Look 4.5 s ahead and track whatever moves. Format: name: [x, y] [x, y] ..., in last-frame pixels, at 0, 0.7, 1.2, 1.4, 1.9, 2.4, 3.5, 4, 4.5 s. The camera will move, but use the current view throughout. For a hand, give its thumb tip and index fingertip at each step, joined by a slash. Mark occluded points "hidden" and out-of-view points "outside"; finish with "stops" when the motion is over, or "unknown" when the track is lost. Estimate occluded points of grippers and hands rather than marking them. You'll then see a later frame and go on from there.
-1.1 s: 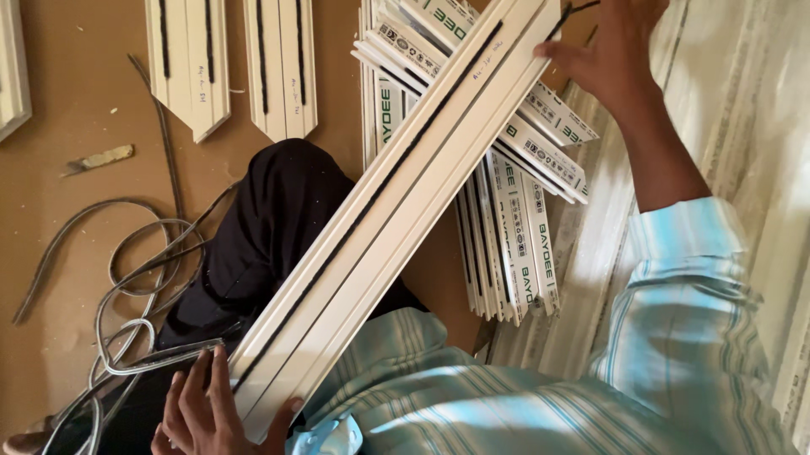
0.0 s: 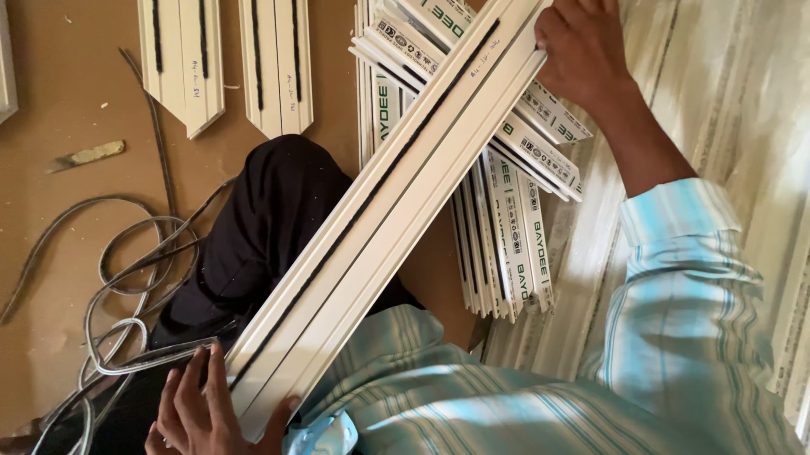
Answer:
long white PVC window profile: [364, 236] [363, 238] [363, 237] [363, 238] [365, 238] [367, 239] [326, 295] [347, 270] [353, 269]
black weatherstrip: hidden [573, 3] [572, 5] [574, 1] [575, 3] [547, 38] [464, 150] [470, 144] [449, 176]
left hand: [291, 391]/[215, 351] [273, 399]/[193, 368] [279, 401]/[213, 364] [280, 405]/[216, 365] [288, 404]/[227, 362] [297, 399]/[242, 355] [361, 300]/[356, 289] [355, 289]/[355, 291] [315, 352]/[306, 354]
right hand: [555, 48]/[551, 49] [518, 71]/[504, 64] [547, 50]/[545, 57] [547, 51]/[542, 57] [548, 55]/[539, 61] [484, 145]/[468, 138] [469, 176]/[486, 168] [473, 192]/[493, 179] [436, 208]/[433, 196]

